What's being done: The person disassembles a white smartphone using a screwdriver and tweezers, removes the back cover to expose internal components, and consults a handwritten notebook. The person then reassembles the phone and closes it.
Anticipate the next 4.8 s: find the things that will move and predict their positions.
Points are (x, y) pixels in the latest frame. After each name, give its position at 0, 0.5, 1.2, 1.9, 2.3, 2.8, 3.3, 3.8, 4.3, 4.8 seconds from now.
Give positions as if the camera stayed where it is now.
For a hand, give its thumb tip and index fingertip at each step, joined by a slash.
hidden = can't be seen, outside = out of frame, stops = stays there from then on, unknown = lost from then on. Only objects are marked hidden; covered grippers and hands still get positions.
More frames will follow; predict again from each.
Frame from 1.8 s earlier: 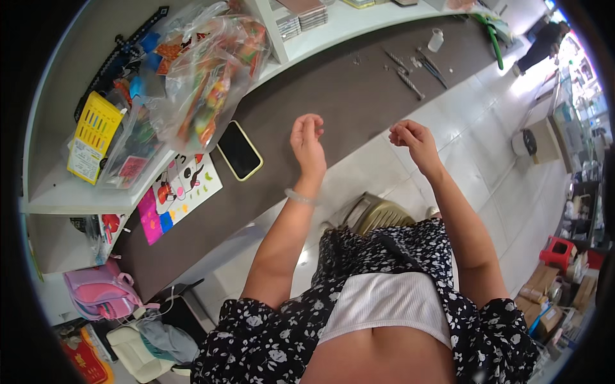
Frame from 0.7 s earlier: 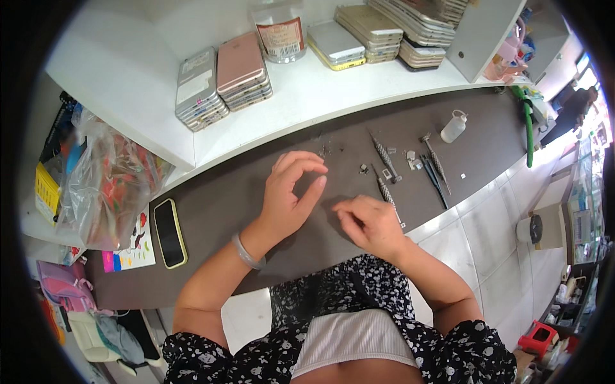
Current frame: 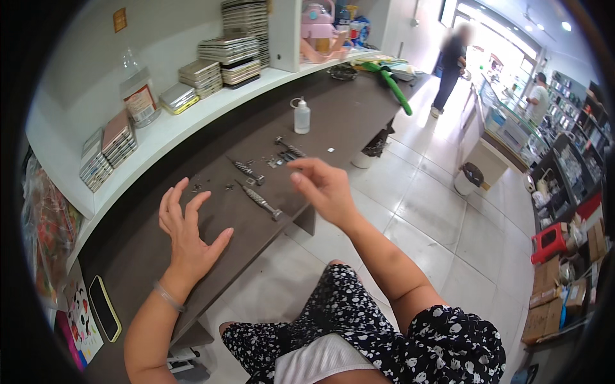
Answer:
left hand: (222, 232)/(206, 197) (238, 230)/(213, 188) (219, 229)/(200, 189) (221, 238)/(209, 201) (223, 239)/(214, 203) (224, 239)/(216, 206) (228, 238)/(216, 208) (235, 232)/(217, 201) (223, 226)/(205, 201) (210, 219)/(197, 202)
right hand: (295, 177)/(293, 168) (389, 137)/(382, 121) (278, 202)/(275, 197) (279, 205)/(282, 202) (283, 204)/(286, 202) (281, 204)/(285, 201) (282, 202)/(287, 199) (267, 168)/(266, 169) (209, 201)/(212, 202) (203, 208)/(204, 204)

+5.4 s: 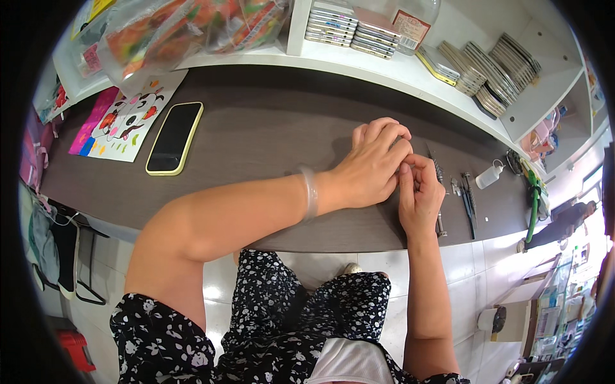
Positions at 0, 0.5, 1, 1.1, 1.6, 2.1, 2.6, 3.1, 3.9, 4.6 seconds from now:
white smartphone with silver back: (333, 5) (333, 5) (333, 5) (333, 5) (333, 5) (333, 5) (333, 5) (333, 5) (333, 5) (351, 13)
rose-gold smartphone: (377, 19) (377, 19) (377, 19) (377, 19) (377, 19) (377, 19) (391, 20) (439, 42) (380, 22) (378, 20)
left hand: (395, 170)/(406, 156) (383, 150)/(389, 142) (386, 105)/(411, 130) (394, 96)/(422, 134) outside outside outside (395, 34)/(389, 31) unknown
right hand: (405, 165)/(406, 160) (395, 157)/(395, 149) (349, 181)/(416, 99) (324, 213)/(355, 119) (504, 108)/(513, 99) (409, 61)/(410, 40) (420, 39)/(421, 27) (495, 75)/(487, 63) (396, 38)/(397, 31) (374, 29)/(379, 20)

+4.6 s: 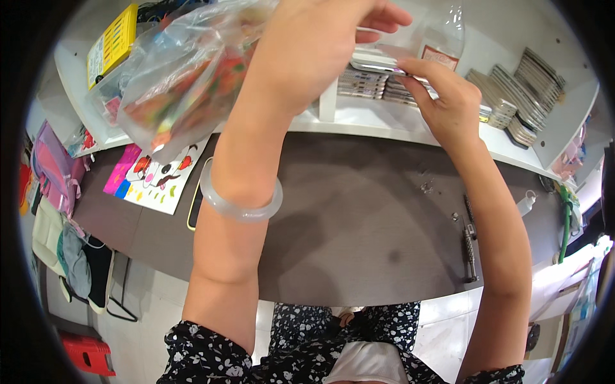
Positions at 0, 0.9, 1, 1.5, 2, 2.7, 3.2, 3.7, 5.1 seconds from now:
white smartphone with silver back: (375, 61) (493, 141) (496, 147) (508, 175) (497, 208) (462, 222) (452, 218) (454, 237) (458, 247)
small translucent sticker: hidden (516, 160) (517, 167) (525, 185) (532, 192) (507, 170) (500, 191) (492, 209) (487, 210)
left hand: outside (472, 137)/(503, 132) (473, 143)/(505, 141) (484, 167)/(512, 158) (496, 193)/(506, 168) (488, 170)/(484, 153) (480, 164)/(471, 150) (483, 206)/(479, 191) (485, 208)/(480, 191)
right hand: (402, 77)/(405, 66) (502, 157)/(522, 148) (504, 164)/(525, 155) (507, 188)/(528, 174) (522, 205)/(530, 180) (509, 178)/(499, 156) (498, 171)/(487, 156) (491, 220)/(490, 191) (493, 213)/(489, 198)

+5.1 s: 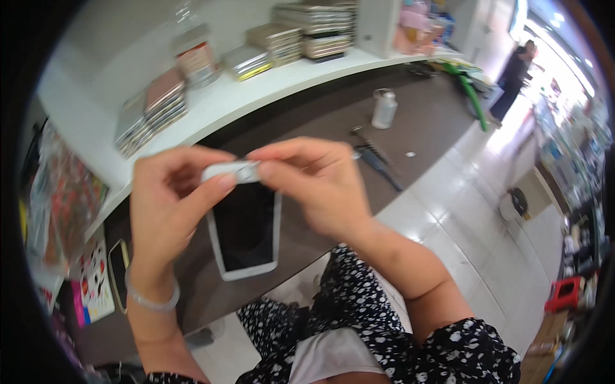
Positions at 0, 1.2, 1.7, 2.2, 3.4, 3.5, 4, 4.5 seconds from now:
white smartphone with silver back: (245, 224) (253, 231) (252, 231) (245, 230) (260, 222) (260, 222) (259, 210) (254, 209)
small translucent sticker: (252, 170) (284, 183) (283, 184) (283, 185) (285, 205) (285, 204) (291, 196) (297, 189)
left hand: (233, 175)/(230, 160) (253, 198)/(251, 182) (256, 200)/(253, 182) (254, 202)/(252, 186) (243, 224)/(246, 209) (244, 224)/(247, 209) (239, 210)/(243, 193) (235, 209)/(239, 193)
right hand: (263, 167)/(252, 156) (293, 189)/(284, 164) (289, 187)/(284, 167) (294, 189)/(288, 174) (294, 185)/(289, 191) (301, 181)/(293, 188) (294, 193)/(294, 187) (305, 183)/(296, 175)

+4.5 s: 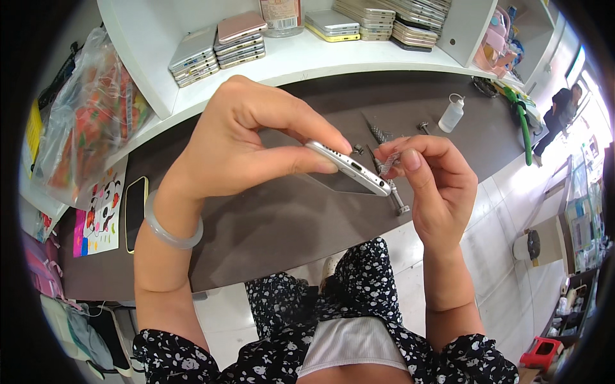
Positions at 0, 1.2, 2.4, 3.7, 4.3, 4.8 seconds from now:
white smartphone with silver back: (344, 171) (330, 191) (351, 201) (279, 218) stops
blue tweezers: (437, 164) (437, 164) (437, 164) (437, 164) (432, 157) (460, 143)
small translucent sticker: (389, 163) (362, 184) hidden hidden hidden hidden
left hand: (318, 166)/(332, 149) (308, 180)/(323, 164) (372, 200)/(362, 129) (296, 239)/(319, 183) (296, 246)/(313, 185) (296, 246)/(310, 189)
right hand: (401, 159)/(392, 149) (376, 172)/(365, 169) (388, 183)/(387, 177) (402, 189)/(411, 180) (442, 170)/(446, 166) (468, 164)/(471, 162)

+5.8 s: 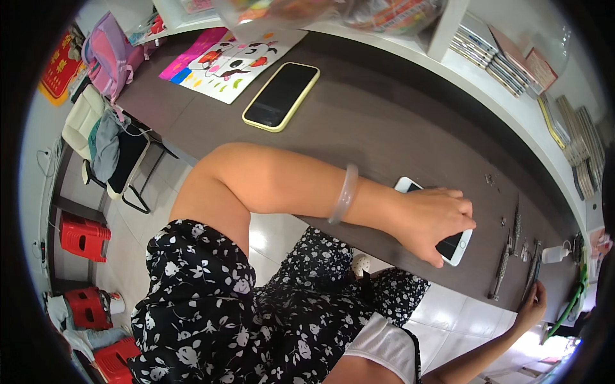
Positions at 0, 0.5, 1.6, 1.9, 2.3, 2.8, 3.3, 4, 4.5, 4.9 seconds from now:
white smartphone with silver back: (432, 221) (444, 230) (475, 242) (474, 243) (461, 249) (462, 236) (457, 232) (463, 232) stops
small white square piece: (534, 292) (534, 292) (534, 292) (537, 287) (531, 299) (524, 313) hidden hidden hidden hidden
left hand: (436, 261)/(470, 226) (438, 262)/(475, 230) (449, 268)/(485, 239) (443, 274)/(484, 240) (432, 284)/(478, 251) (450, 265)/(483, 236) (437, 279)/(471, 237) (469, 182)/(476, 165) (478, 167)/(483, 151) (474, 150)/(477, 129)
right hand: (537, 287)/(539, 283) (540, 297)/(549, 287) (529, 301)/(535, 292) (514, 306)/(536, 293) (517, 313)/(528, 308) (526, 313)/(528, 313) (498, 283)/(505, 282) (492, 282)/(498, 279) (496, 283)/(501, 281) (510, 274)/(513, 273)

